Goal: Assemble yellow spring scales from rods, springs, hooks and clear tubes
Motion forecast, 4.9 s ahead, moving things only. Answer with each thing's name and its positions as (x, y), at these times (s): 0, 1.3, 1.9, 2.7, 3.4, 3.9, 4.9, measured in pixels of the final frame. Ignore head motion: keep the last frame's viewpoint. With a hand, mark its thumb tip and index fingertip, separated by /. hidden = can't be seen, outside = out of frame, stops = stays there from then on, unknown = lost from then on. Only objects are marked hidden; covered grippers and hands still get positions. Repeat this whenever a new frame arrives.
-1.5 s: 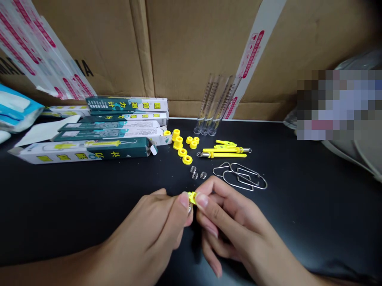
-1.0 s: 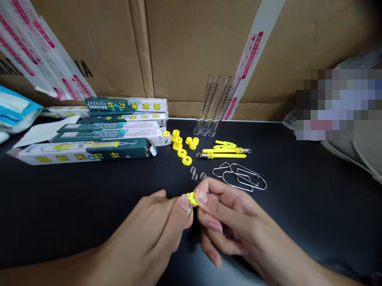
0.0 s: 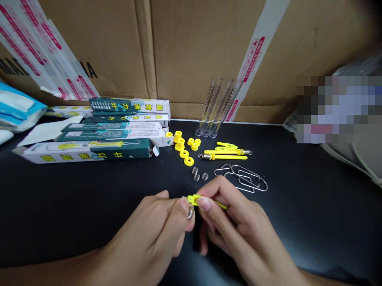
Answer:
short yellow plastic rod with eyelet: (199, 199) (207, 207) (197, 208) (192, 186) stops
yellow rod with spring and hook: (190, 213) (193, 208) hidden hidden (129, 285) (138, 277) outside
left hand: (183, 202)/(176, 242) (184, 202)/(176, 246) (187, 208)/(191, 234) (186, 185)/(185, 215) (182, 190)/(177, 216) (183, 186)/(174, 212) (189, 173)/(176, 210)
right hand: (195, 197)/(199, 217) (210, 195)/(211, 220) (199, 197)/(206, 220) (195, 182)/(194, 201) (197, 186)/(197, 204) (196, 180)/(191, 198) (196, 181)/(194, 198)

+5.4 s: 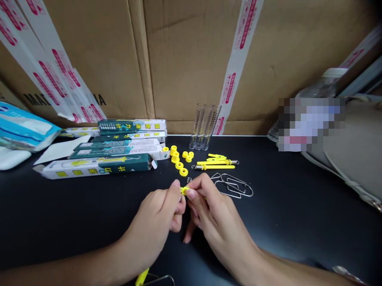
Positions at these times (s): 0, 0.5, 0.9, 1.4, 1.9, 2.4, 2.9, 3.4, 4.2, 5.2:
short yellow plastic rod with eyelet: (185, 191) (185, 191) (185, 191) (185, 193) (188, 188) (187, 192) (185, 196) (187, 196) (202, 202) (205, 202)
yellow rod with spring and hook: (144, 275) (139, 274) (140, 269) (162, 238) (170, 210) (175, 191) (180, 190) (162, 237) (182, 196) (184, 196)
left hand: (187, 180)/(173, 214) (186, 183)/(172, 214) (186, 186)/(173, 213) (179, 176)/(169, 208) (177, 182)/(179, 209) (172, 189)/(175, 194) (175, 189)/(176, 201) (178, 182)/(176, 203) (182, 186)/(181, 205) (181, 190)/(182, 204)
right hand: (185, 188)/(186, 203) (187, 187)/(186, 204) (185, 192)/(186, 204) (187, 189)/(187, 203) (188, 184)/(189, 199) (189, 187)/(189, 202) (185, 187)/(187, 207) (188, 188)/(190, 209) (186, 189)/(191, 208) (189, 188)/(198, 209)

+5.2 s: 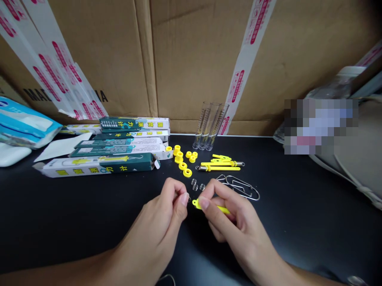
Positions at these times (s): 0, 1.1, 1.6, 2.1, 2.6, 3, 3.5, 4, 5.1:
short yellow plastic rod with eyelet: (213, 207) (201, 190) (207, 197) (209, 197) (210, 186) (211, 196) (209, 196) (213, 196) (203, 203)
yellow rod with spring and hook: (189, 199) (185, 192) (162, 236) (161, 235) (160, 231) (161, 233) (160, 235) (158, 235) (155, 233)
left hand: (185, 193)/(187, 208) (184, 188)/(184, 200) (187, 188)/(185, 198) (188, 187)/(187, 199) (194, 193)/(191, 202) (197, 198)/(188, 197) (198, 204)/(188, 200) (199, 206)/(190, 203) (198, 215)/(184, 194)
right hand: (196, 192)/(204, 214) (199, 189)/(196, 200) (185, 196)/(186, 205) (184, 195)/(188, 206) (195, 185)/(192, 194) (190, 192)/(189, 202) (188, 194)/(189, 208) (191, 196)/(191, 205) (199, 208)/(194, 204)

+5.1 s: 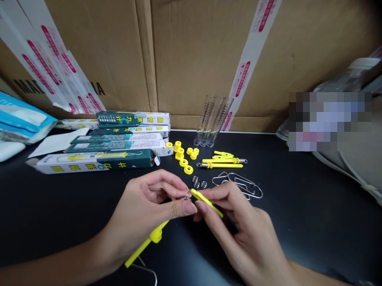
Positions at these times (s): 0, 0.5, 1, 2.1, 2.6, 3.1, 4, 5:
short yellow plastic rod with eyelet: (206, 202) (207, 200) (208, 200) (199, 205) (202, 203) (209, 197) (213, 196) (214, 198)
yellow rod with spring and hook: (156, 234) (156, 235) (155, 240) (154, 245) (155, 243) (158, 236) stops
left hand: (200, 215)/(186, 192) (201, 208)/(189, 194) (202, 210)/(191, 201) (204, 217)/(193, 204) (204, 208)/(191, 199) (202, 205)/(189, 202) (204, 210)/(191, 202) (199, 197)/(199, 206)
right hand: (201, 207)/(197, 203) (203, 204)/(196, 205) (206, 201)/(198, 209) (214, 205)/(196, 213) (212, 208)/(195, 212) (205, 198)/(201, 205) (199, 197)/(191, 201) (203, 198)/(195, 201)

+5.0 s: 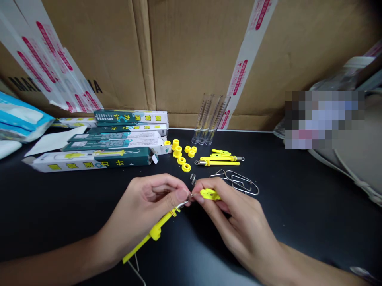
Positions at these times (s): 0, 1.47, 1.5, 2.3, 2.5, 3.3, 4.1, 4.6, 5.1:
short yellow plastic rod with eyelet: (210, 195) (214, 190) (214, 190) (215, 190) (215, 192) (219, 196) (222, 205) (222, 203) (221, 200)
yellow rod with spring and hook: (156, 230) (172, 204) (173, 203) (161, 224) (159, 229) (157, 237) (157, 238) (166, 219) (186, 197)
left hand: (195, 193)/(195, 202) (198, 197)/(191, 193) (197, 196)/(191, 193) (193, 185)/(188, 193) (196, 188)/(188, 195) (205, 200)/(183, 201) (196, 208)/(181, 206) (195, 209)/(193, 206) (192, 201)/(189, 210)
right hand: (199, 195)/(192, 197) (198, 190)/(190, 192) (198, 190)/(190, 192) (197, 191)/(190, 193) (194, 195)/(189, 195) (192, 198)/(187, 206) (192, 211)/(191, 215) (195, 202)/(188, 207) (194, 201)/(188, 206)

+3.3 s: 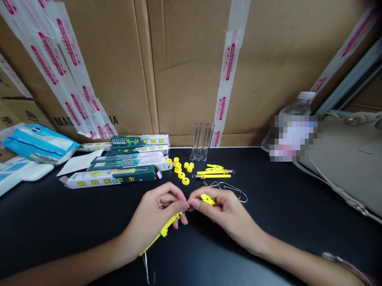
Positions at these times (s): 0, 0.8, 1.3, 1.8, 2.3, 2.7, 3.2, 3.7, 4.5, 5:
short yellow plastic rod with eyelet: (208, 199) (211, 206) (211, 205) (210, 203) (198, 193) (198, 201) (199, 202) (200, 204) (200, 208) (201, 209)
yellow rod with spring and hook: (165, 230) (164, 233) (171, 219) (185, 202) (166, 218) stops
left hand: (197, 201)/(183, 205) (193, 210)/(182, 209) (192, 211)/(191, 210) (190, 205)/(188, 213) (186, 208)/(186, 211) (186, 205)/(182, 208) (185, 204)/(185, 209) (184, 206)/(184, 210) (186, 207)/(180, 216) (186, 206)/(180, 216)
right hand: (188, 201)/(186, 209) (189, 211)/(190, 217) (191, 204)/(187, 210) (190, 203)/(187, 209) (201, 195)/(190, 194) (195, 204)/(188, 201) (195, 206)/(189, 202) (195, 207)/(190, 203) (193, 210)/(191, 208) (195, 211)/(190, 209)

